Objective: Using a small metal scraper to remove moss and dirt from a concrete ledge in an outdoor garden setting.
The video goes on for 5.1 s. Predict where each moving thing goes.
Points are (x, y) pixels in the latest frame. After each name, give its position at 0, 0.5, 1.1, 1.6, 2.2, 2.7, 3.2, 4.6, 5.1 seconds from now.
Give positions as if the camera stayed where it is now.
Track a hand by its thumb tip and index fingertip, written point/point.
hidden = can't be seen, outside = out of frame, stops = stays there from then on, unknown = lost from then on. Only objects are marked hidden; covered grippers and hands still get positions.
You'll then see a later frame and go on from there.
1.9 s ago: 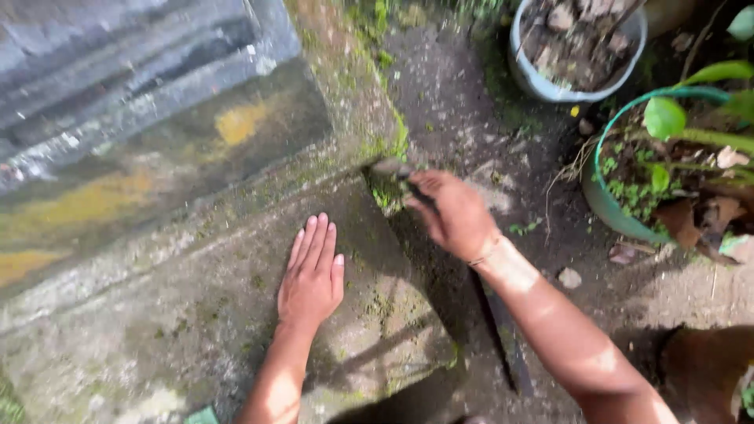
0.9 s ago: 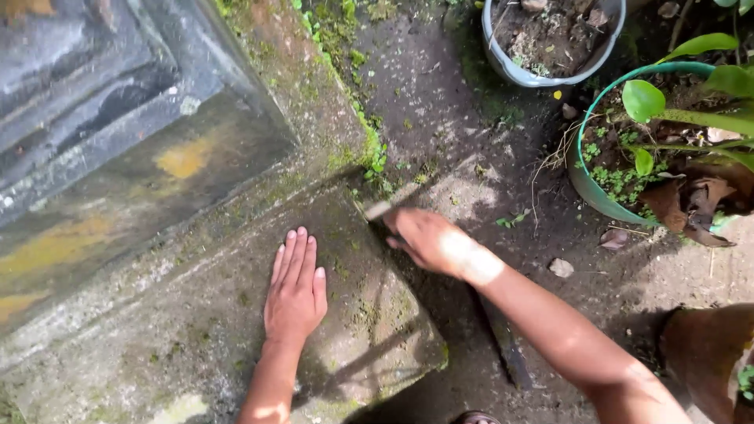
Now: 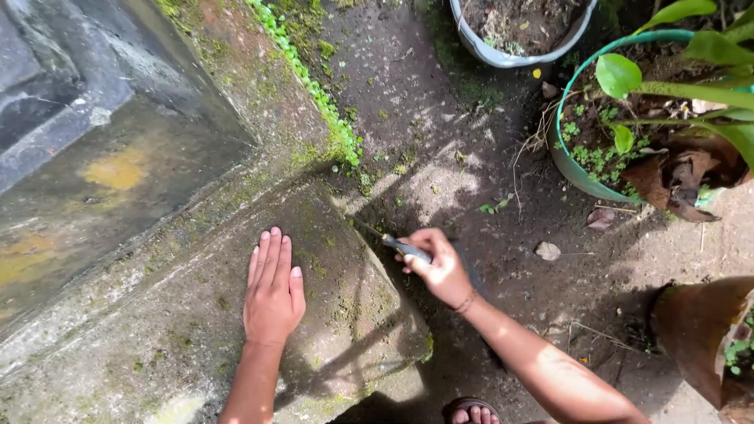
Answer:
small metal scraper with black and yellow handle: (388, 240) (362, 214) (382, 206) (378, 208) (359, 203) (378, 210) (417, 176) (408, 233) (384, 234)
right hand: (409, 253)/(411, 241) (376, 237)/(370, 217) (398, 231)/(392, 212) (383, 231)/(379, 215) (357, 220)/(359, 207) (386, 230)/(386, 215) (424, 186)/(424, 181) (410, 252)/(409, 244) (388, 262)/(388, 247)

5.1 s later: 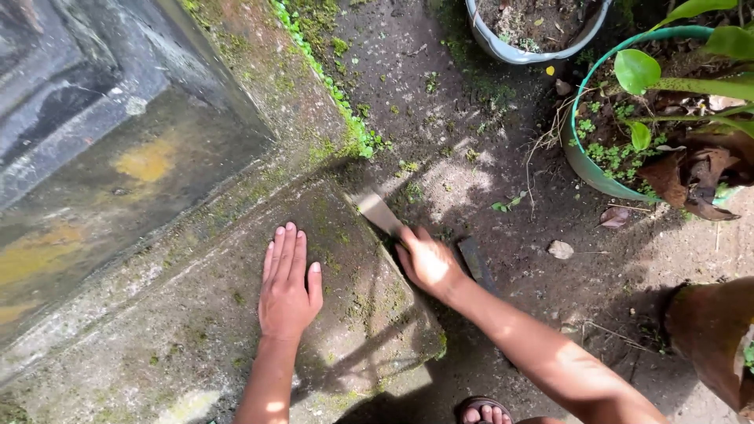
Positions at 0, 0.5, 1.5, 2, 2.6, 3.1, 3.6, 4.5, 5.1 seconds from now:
small metal scraper with black and yellow handle: (397, 231) (407, 194) (375, 214) (379, 213) (393, 208) (383, 193) (401, 196) (436, 189) (392, 172)
right hand: (401, 259)/(401, 244) (411, 200)/(416, 190) (388, 225)/(380, 208) (389, 223)/(380, 209) (403, 228)/(396, 206) (377, 205)/(382, 203) (396, 211)/(396, 212) (435, 210)/(437, 198) (399, 193)/(410, 189)

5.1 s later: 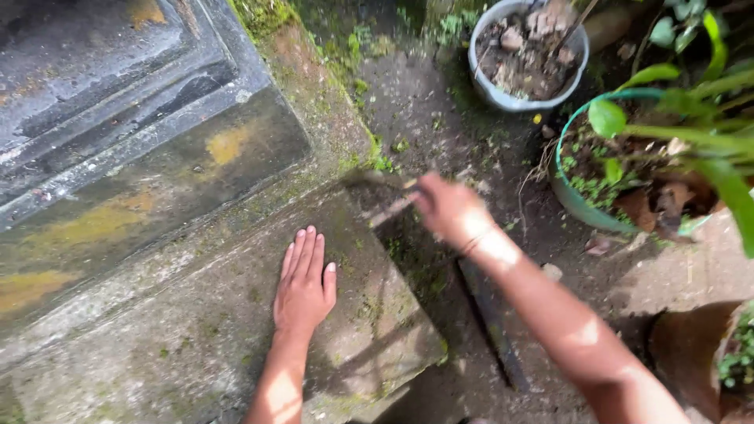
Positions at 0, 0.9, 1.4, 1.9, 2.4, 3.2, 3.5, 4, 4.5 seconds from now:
small metal scraper with black and yellow handle: (406, 184) (419, 180) (429, 188) (405, 195) (436, 184) (429, 191) (452, 177) (370, 200) (385, 188)
right hand: (412, 202)/(421, 200) (422, 196)/(432, 199) (424, 210)/(432, 210) (409, 209)/(414, 212) (434, 194)/(437, 194) (425, 205)/(430, 208) (449, 186)/(459, 190) (380, 210)/(374, 194) (393, 200)/(388, 185)

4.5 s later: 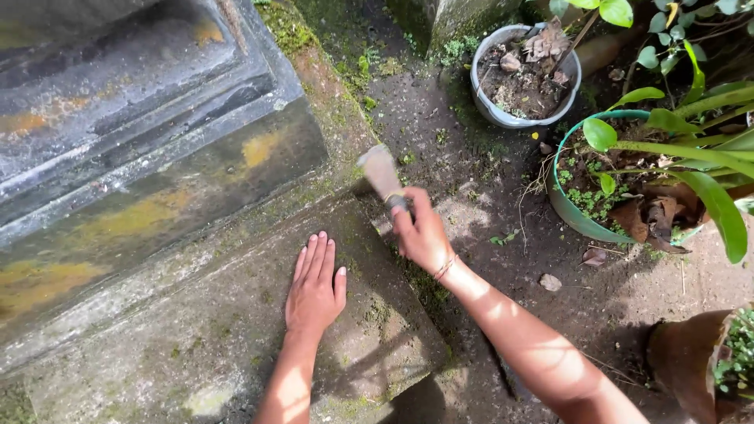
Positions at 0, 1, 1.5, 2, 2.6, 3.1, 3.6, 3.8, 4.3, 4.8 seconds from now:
small metal scraper with black and yellow handle: (395, 197) (413, 163) (370, 185) (415, 153) (395, 183) (389, 187) (381, 196) (319, 218) (339, 234) (395, 176)
right hand: (402, 208)/(397, 194) (412, 172)/(422, 162) (370, 196)/(382, 190) (410, 168)/(427, 155) (395, 201)/(411, 198) (388, 204)/(402, 203) (376, 208)/(389, 201) (312, 229)/(320, 223) (338, 231)/(341, 247) (399, 164)/(392, 179)

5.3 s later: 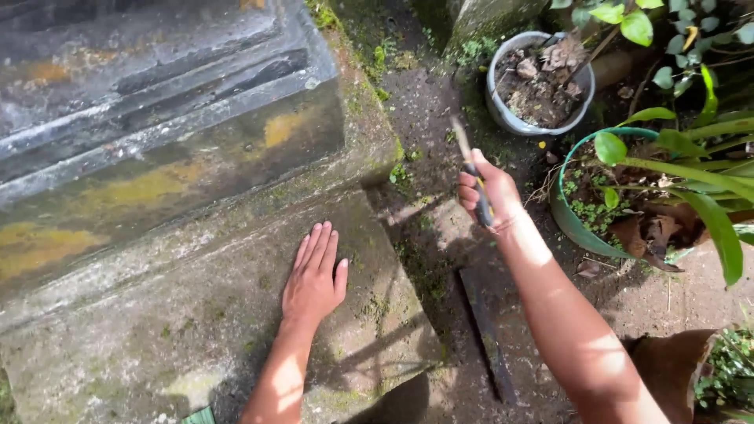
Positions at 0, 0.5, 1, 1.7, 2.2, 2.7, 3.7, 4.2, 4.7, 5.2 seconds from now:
small metal scraper with black and yellow handle: (470, 167) (442, 190) (447, 195) (413, 199) (442, 147) (414, 152) (447, 174) (409, 141) (427, 153) (419, 154)
right hand: (476, 150)/(461, 163) (452, 218)/(442, 189) (463, 211)/(420, 179) (410, 208)/(409, 180) (425, 158)/(444, 127) (392, 158)/(399, 150) (432, 183)/(445, 168) (383, 144)/(394, 142) (409, 146)/(406, 151) (403, 142)/(406, 160)

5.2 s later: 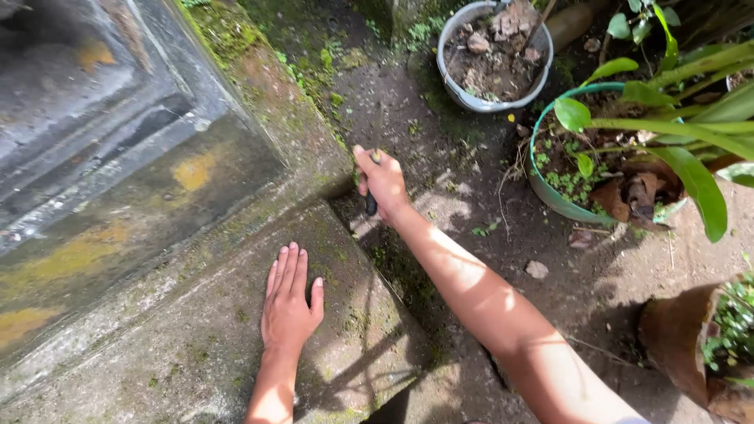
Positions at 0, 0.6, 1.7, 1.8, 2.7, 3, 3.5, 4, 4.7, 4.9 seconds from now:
small metal scraper with black and yellow handle: (375, 159) (371, 197) (311, 154) (365, 140) (409, 193) (393, 184) (394, 184) (400, 181) (372, 132) (360, 122)
left hand: (321, 281)/(303, 250) (323, 281)/(304, 251) (324, 294)/(305, 255) (321, 298)/(306, 256) (357, 212)/(360, 196) (360, 217)/(358, 207) (361, 223)/(358, 211) (360, 227)/(356, 213) (363, 222)/(357, 207) (363, 219)/(357, 208)
right hand: (356, 150)/(362, 168) (371, 210)/(373, 167) (312, 159)/(300, 152) (352, 157)/(358, 136) (415, 200)/(405, 188) (402, 191)/(390, 178) (400, 188)/(394, 193) (406, 185)/(394, 181) (375, 134)/(366, 145) (365, 121)/(346, 123)

